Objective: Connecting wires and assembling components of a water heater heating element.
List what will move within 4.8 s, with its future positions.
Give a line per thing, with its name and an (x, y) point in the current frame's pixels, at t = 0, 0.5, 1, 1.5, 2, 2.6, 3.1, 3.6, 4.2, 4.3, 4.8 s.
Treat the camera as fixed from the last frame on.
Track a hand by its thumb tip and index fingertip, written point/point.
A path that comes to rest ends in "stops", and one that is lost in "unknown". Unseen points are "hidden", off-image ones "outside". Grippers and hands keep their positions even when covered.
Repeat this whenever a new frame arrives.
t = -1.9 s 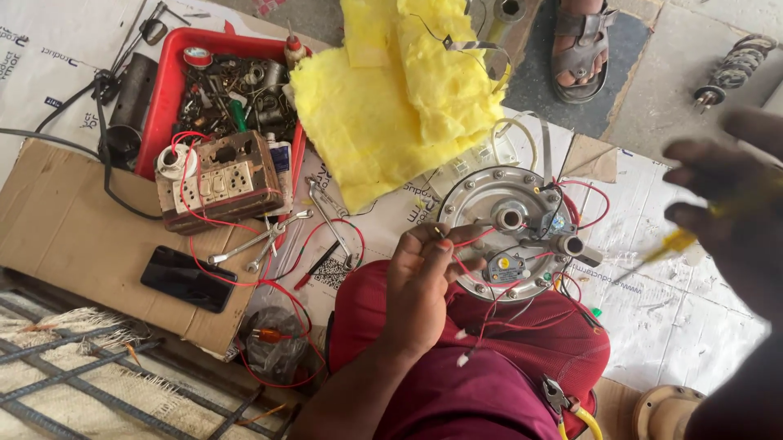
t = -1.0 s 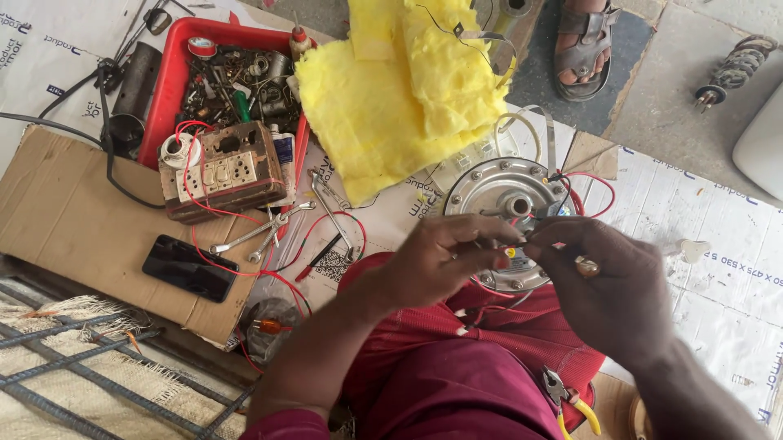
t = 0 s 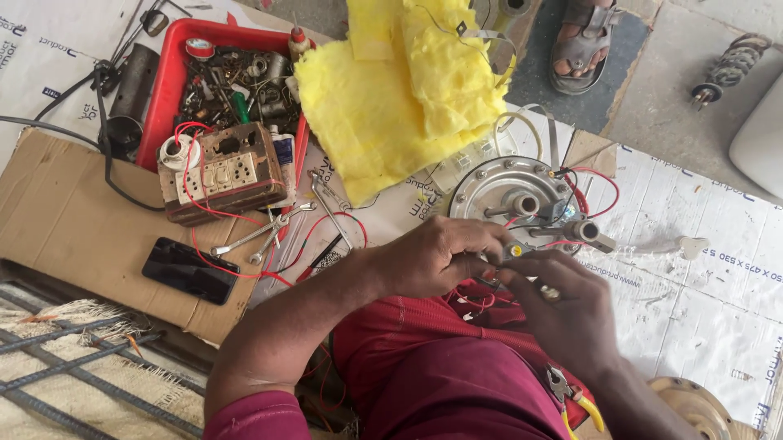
yellow tester screwdriver: (549, 292) (549, 275) (604, 301) (587, 268) (566, 269) (557, 282) (596, 277) (582, 279) (559, 269) (557, 270) (542, 267)
steel water heater tank with wired flange: (514, 221) (514, 221) (514, 221) (498, 230) (499, 225) (503, 228) (500, 222) stops
left hand: (495, 273)/(500, 259) (495, 250)/(499, 242) (485, 267)/(504, 255) (471, 285)/(467, 272) (482, 277)/(480, 261) (475, 282)/(488, 269) (476, 271)/(475, 263) (488, 273)/(487, 264) stops
right hand: (506, 276)/(508, 261) (512, 259)/(521, 257) (612, 309)/(641, 232) (576, 283)/(649, 240) (543, 293)/(545, 257) (518, 280)/(510, 278) (601, 295)/(639, 228) (575, 289)/(643, 265) (546, 272)/(594, 251) (542, 273)/(587, 250) (531, 288)/(569, 249)

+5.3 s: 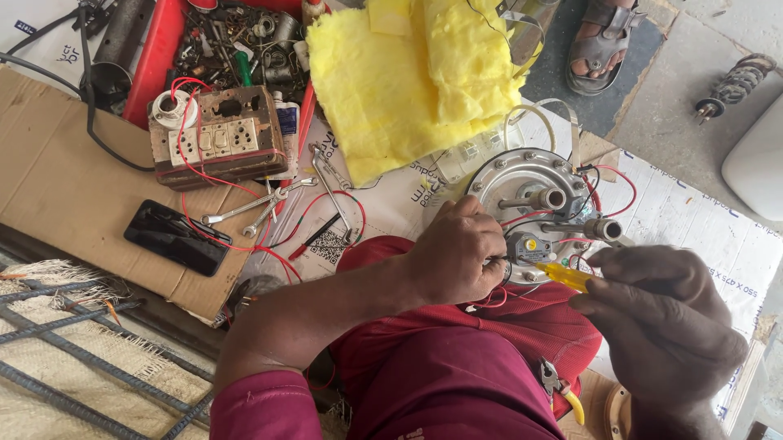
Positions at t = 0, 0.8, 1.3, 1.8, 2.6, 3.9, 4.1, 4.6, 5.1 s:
yellow tester screwdriver: (566, 276) (581, 276) (581, 266) (571, 270) (564, 263) (561, 261) (553, 252) (553, 269) (606, 248)
left hand: (501, 267)/(495, 260) (512, 263)/(509, 258) (517, 262)/(509, 261) (517, 262)/(510, 260) (517, 262)/(511, 259) (517, 265)/(511, 260) (516, 266)/(508, 262) (515, 267)/(510, 265) (509, 270)/(500, 266)
right hand: (574, 311)/(600, 275) (593, 296)/(617, 277) (580, 280)/(609, 250) (564, 288)/(583, 263) (560, 275)/(584, 260) (554, 270)/(583, 255) (561, 262)/(581, 253) (551, 286)/(578, 272) (588, 264)/(622, 230)

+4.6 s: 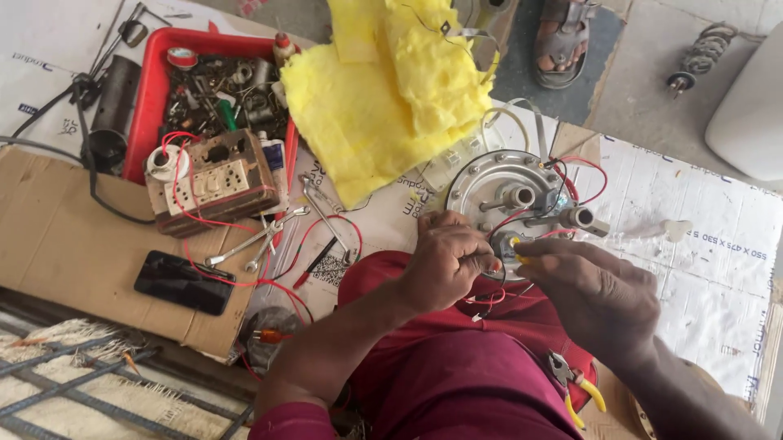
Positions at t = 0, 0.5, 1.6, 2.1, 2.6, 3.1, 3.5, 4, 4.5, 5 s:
yellow tester screwdriver: (522, 258) (570, 232) (608, 188) (621, 189) (608, 193) (606, 200) (623, 191) (653, 198) (594, 178) (561, 178)
left hand: (498, 262)/(492, 261) (492, 267)/(483, 264) (521, 241)/(515, 179) (523, 245)/(518, 186) (526, 260)/(522, 193) (525, 263)/(500, 173) (523, 261)/(509, 175) (516, 196)/(532, 170) (517, 207)/(535, 126) (519, 208)/(533, 128)
right hand: (526, 275)/(542, 257) (558, 249)/(580, 213) (603, 198)/(641, 155) (615, 197)/(666, 151) (612, 207)/(645, 165) (609, 203)/(637, 177) (637, 197)/(654, 160) (634, 172)/(640, 145) (562, 188)/(554, 173) (538, 196)/(552, 188)

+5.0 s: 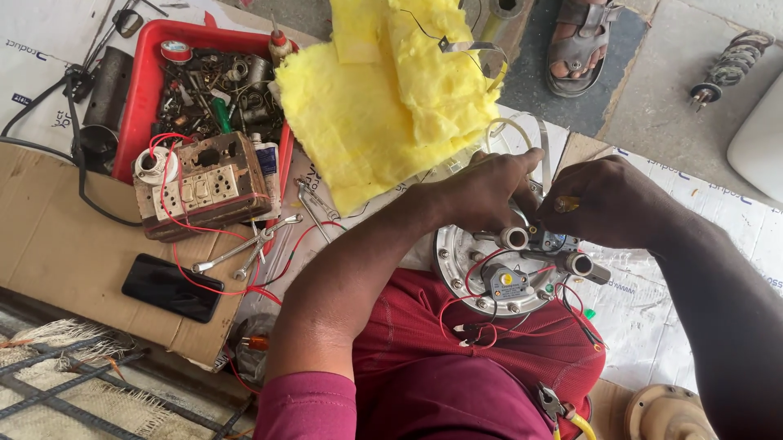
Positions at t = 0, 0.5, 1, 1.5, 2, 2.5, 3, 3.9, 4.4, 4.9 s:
yellow tester screwdriver: (565, 204) (553, 194) (556, 195) (553, 196) (580, 305) (572, 292) (528, 319) (550, 201) (620, 253) (543, 334)
steel water heater tank with wired flange: (503, 248) (501, 248) (500, 246) (496, 247) (494, 242) (486, 243) (474, 234) (474, 218) (496, 225) (502, 234)
left hand: (519, 234)/(539, 148) (523, 239)/(538, 174) (518, 229)/(535, 164) (514, 223)/(526, 190) (509, 221)/(533, 181) (495, 222)/(513, 174) (486, 212)/(495, 162) (452, 213)/(441, 216) (452, 229)/(443, 219) (453, 233)/(442, 237)
right hand: (540, 222)/(555, 214) (541, 232)/(548, 208) (543, 221)/(553, 211) (535, 211)/(544, 198) (573, 273)/(563, 264) (567, 261)/(543, 241) (508, 320)/(498, 289) (537, 206)/(519, 160) (601, 236)/(609, 212) (528, 289)/(518, 278)

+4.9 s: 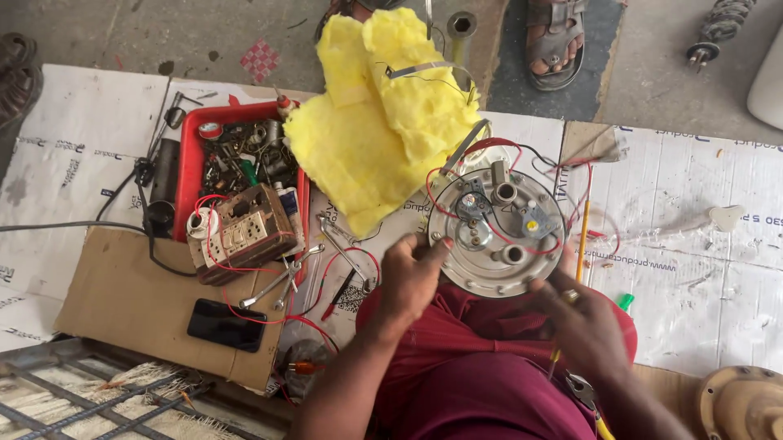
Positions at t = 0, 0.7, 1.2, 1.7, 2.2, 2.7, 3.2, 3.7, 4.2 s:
yellow tester screwdriver: (563, 324) (623, 305) (551, 292) (537, 292) (535, 293) (535, 286) (522, 273) (511, 260) (505, 253)
left hand: (450, 241)/(444, 246) (441, 263)/(435, 258) (425, 205)/(429, 200) (428, 193)/(432, 190) (438, 195)/(431, 201) (464, 224)/(440, 205) (475, 233)/(426, 198) (473, 234)/(447, 212) (474, 221)/(460, 211)
right hand: (534, 280)/(531, 273) (602, 252)/(603, 241) (516, 283)/(511, 255) (508, 281)/(499, 258) (509, 285)/(499, 262) (502, 282)/(496, 258) (494, 265)/(500, 234) (493, 258)/(493, 221) (493, 257)/(489, 211)

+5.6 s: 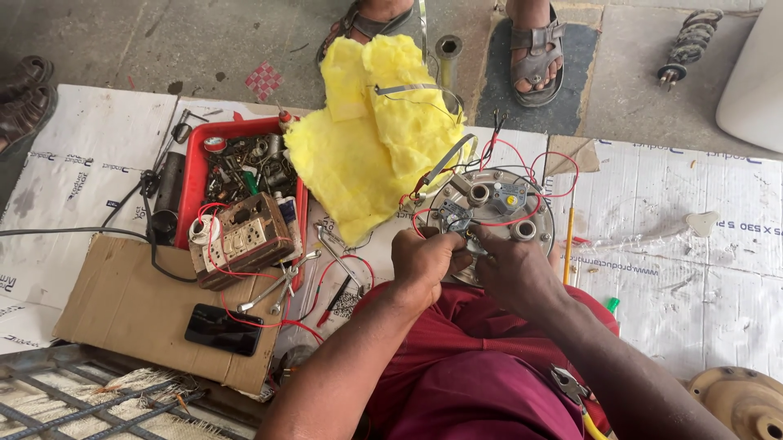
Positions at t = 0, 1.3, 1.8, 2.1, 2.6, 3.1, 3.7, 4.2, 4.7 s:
yellow tester screwdriver: hidden hidden hidden (775, 323) (656, 342) (632, 322) stops
steel water heater tank with wired flange: (491, 229) (492, 228) (494, 221) (505, 216) (504, 211) (504, 210) (502, 211) (473, 244) (475, 227)
long thin yellow paintbrush: (569, 238) (569, 238) (569, 238) (569, 238) (569, 238) (598, 214) (701, 275) (690, 194) (690, 194)
white power cord with plug: (648, 236) (648, 236) (648, 236) (648, 236) (648, 236) (648, 236) (648, 236) (648, 236) (642, 191)
left hand: (460, 238)/(460, 238) (458, 235)/(457, 239) (456, 232)/(451, 230) (459, 233)/(456, 232) (457, 236)/(451, 234) (455, 235)/(449, 230) (461, 238)/(450, 234) (439, 270)/(422, 261) (442, 254)/(423, 246)
right hand: (482, 265)/(476, 227) (485, 265)/(474, 225) (507, 273)/(499, 238) (742, 288)/(764, 270) (640, 345)/(661, 334) (573, 274)/(582, 280) (673, 343)/(686, 347) (612, 250)/(617, 249) (662, 188)/(662, 186)

